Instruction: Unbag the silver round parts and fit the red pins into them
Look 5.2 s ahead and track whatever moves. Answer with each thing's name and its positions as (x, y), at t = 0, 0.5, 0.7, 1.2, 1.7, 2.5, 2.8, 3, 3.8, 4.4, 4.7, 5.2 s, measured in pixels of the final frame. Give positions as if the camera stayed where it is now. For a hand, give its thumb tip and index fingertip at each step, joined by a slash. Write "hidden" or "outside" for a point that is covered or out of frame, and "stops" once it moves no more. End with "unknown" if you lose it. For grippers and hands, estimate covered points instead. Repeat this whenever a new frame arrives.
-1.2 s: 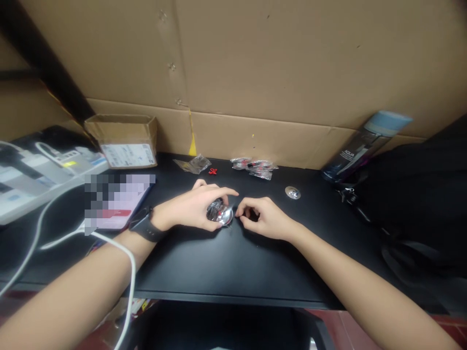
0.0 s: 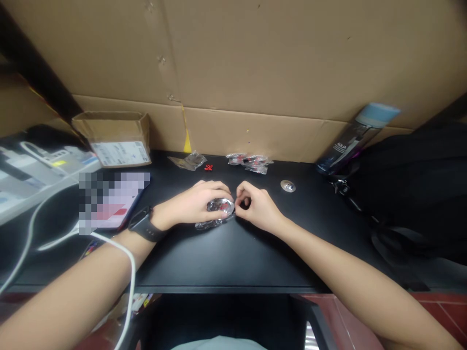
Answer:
clear plastic bag with silver and red parts: (219, 212) (220, 212) (221, 212) (221, 218) (229, 214) (231, 204) (230, 208) (231, 211) (232, 215) (232, 208) (234, 201) (230, 200)
left hand: (228, 214)/(233, 204) (229, 216)/(234, 205) (228, 214)/(232, 206) (229, 217)/(217, 215) (228, 203)/(230, 181) (223, 199)/(226, 182) (225, 200)/(227, 196) (225, 203)/(225, 203) (230, 220)/(230, 223) (231, 213)/(230, 210) (212, 190)/(195, 195) (221, 195)/(207, 202)
right hand: (239, 208)/(239, 199) (242, 202)/(245, 196) (242, 199)/(245, 196) (243, 197)/(245, 193) (241, 191)/(244, 184) (243, 199)/(239, 182) (239, 202)/(237, 197) (240, 201)/(238, 203) (239, 217)/(236, 216) (237, 214)/(238, 206) (254, 187)/(272, 194) (239, 206)/(241, 206)

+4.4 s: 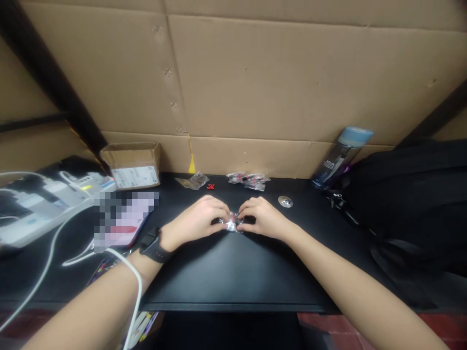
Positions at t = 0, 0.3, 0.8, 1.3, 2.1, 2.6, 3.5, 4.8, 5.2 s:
clear plastic bag with silver and red parts: (232, 224) (233, 217) (230, 216) (232, 214) (248, 174) stops
silver round disc: (285, 201) (285, 201) (285, 201) (285, 201) (285, 201) (285, 201) (285, 201) (279, 198) (245, 221)
left hand: (231, 228)/(230, 226) (214, 207)/(198, 212) (222, 212)/(209, 219) (226, 211)/(213, 219) (228, 227)/(236, 215) (229, 209)/(212, 220) (227, 207)/(231, 212) (230, 221)/(235, 208) (217, 198)/(216, 184)
right hand: (237, 230)/(238, 222) (251, 203)/(267, 209) (238, 221)/(240, 222) (239, 224)/(233, 213) (253, 174)/(250, 172) (247, 205)/(257, 219) (253, 209)/(249, 211) (279, 205)/(270, 198) (251, 229)/(240, 222)

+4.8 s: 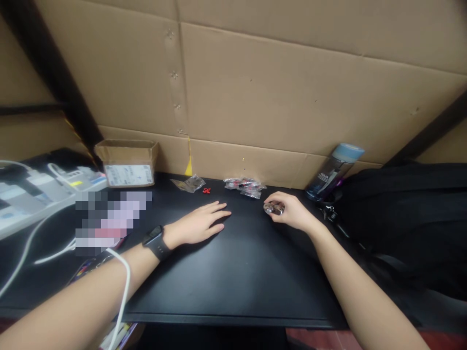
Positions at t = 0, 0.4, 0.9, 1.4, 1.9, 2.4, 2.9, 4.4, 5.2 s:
silver round disc: (274, 207) (239, 228) (241, 229) (242, 223) (241, 221) (241, 216) (239, 221) stops
small red pin: (207, 192) (209, 192) (212, 192) (219, 203) (220, 208) (236, 215) (237, 222) (232, 221) (230, 222)
left hand: (223, 227)/(230, 214) (212, 203)/(212, 189) (209, 202)/(212, 192) (218, 207)/(217, 203) (217, 208)/(221, 207) (232, 216)/(235, 216) (236, 223)/(238, 223) (231, 222)/(233, 227) (230, 224)/(233, 226)
right hand: (273, 214)/(265, 206) (245, 237)/(235, 229) (247, 238)/(238, 230) (246, 236)/(236, 214) (246, 230)/(238, 214) (242, 228)/(242, 207) (238, 234)/(238, 211) (236, 233)/(237, 212) (237, 235)/(241, 214)

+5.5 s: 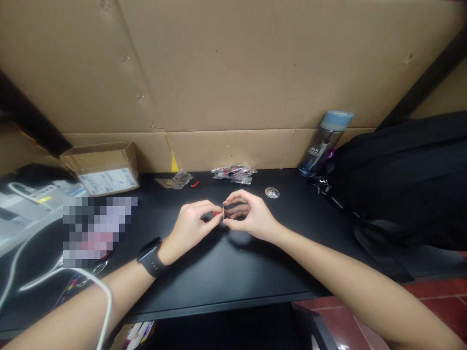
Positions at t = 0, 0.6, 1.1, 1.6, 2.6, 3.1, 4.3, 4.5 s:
silver round disc: (224, 212) (224, 212) (225, 207) (224, 209) (223, 211) (241, 198) stops
small red pin: (220, 213) (220, 213) (223, 207) (220, 211) (230, 210) (246, 197) stops
left hand: (221, 214)/(223, 216) (221, 215)/(223, 217) (222, 208)/(223, 197) (226, 221)/(225, 201) (223, 222)/(225, 204) (221, 218)/(224, 200) (194, 196)/(199, 192) (193, 197)/(194, 200)
right hand: (225, 225)/(228, 204) (225, 226)/(228, 205) (228, 221)/(227, 199) (227, 213)/(227, 210) (238, 214)/(237, 213) (249, 197)/(252, 199) (276, 199)/(266, 191) (274, 200)/(266, 190)

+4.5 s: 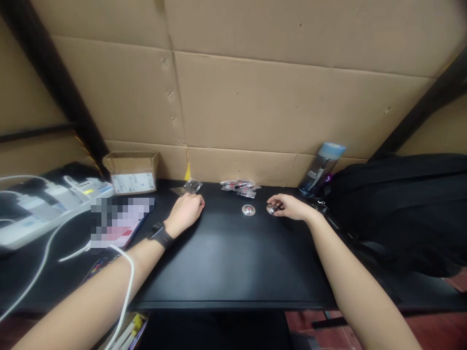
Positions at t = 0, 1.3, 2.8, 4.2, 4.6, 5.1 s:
silver round disc: (273, 208) (230, 216) (232, 216) (231, 219) (231, 221) (229, 222)
left hand: (203, 204)/(202, 207) (233, 218)/(235, 217) (227, 218)/(231, 219) (231, 221)/(231, 223) (233, 235)/(238, 212) (233, 233)/(237, 216)
right hand: (275, 215)/(268, 205) (234, 223)/(233, 208) (231, 221)/(225, 218) (232, 228)/(228, 216) (233, 226)/(229, 216) (234, 223)/(233, 220)

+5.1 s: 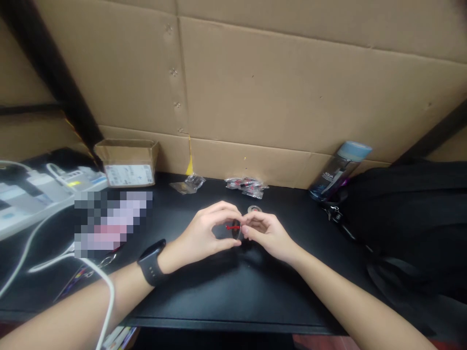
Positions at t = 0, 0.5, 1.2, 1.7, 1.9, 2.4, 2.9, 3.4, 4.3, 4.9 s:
silver round disc: (236, 229) (238, 232) (235, 232) (234, 227) (235, 228) (256, 210) (255, 211) (237, 237) (234, 233) (231, 214)
small red pin: (233, 227) (234, 229) (237, 230) (241, 224) (243, 224) (262, 204) (260, 207) (238, 231) (232, 229) (229, 214)
left hand: (240, 241)/(246, 223) (239, 241)/(249, 228) (237, 239)/(247, 228) (236, 234)/(242, 224) (237, 238)/(243, 222) (222, 225)/(227, 212) (229, 228)/(233, 217) (238, 232)/(237, 232) (235, 229)/(237, 234) (230, 211)/(230, 215)
right hand: (241, 230)/(239, 225) (240, 233)/(240, 233) (243, 228)/(242, 229) (248, 222)/(248, 227) (248, 221)/(249, 226) (268, 201)/(268, 205) (261, 206)/(260, 208) (242, 226)/(241, 229) (258, 213)/(253, 214) (254, 213)/(254, 212)

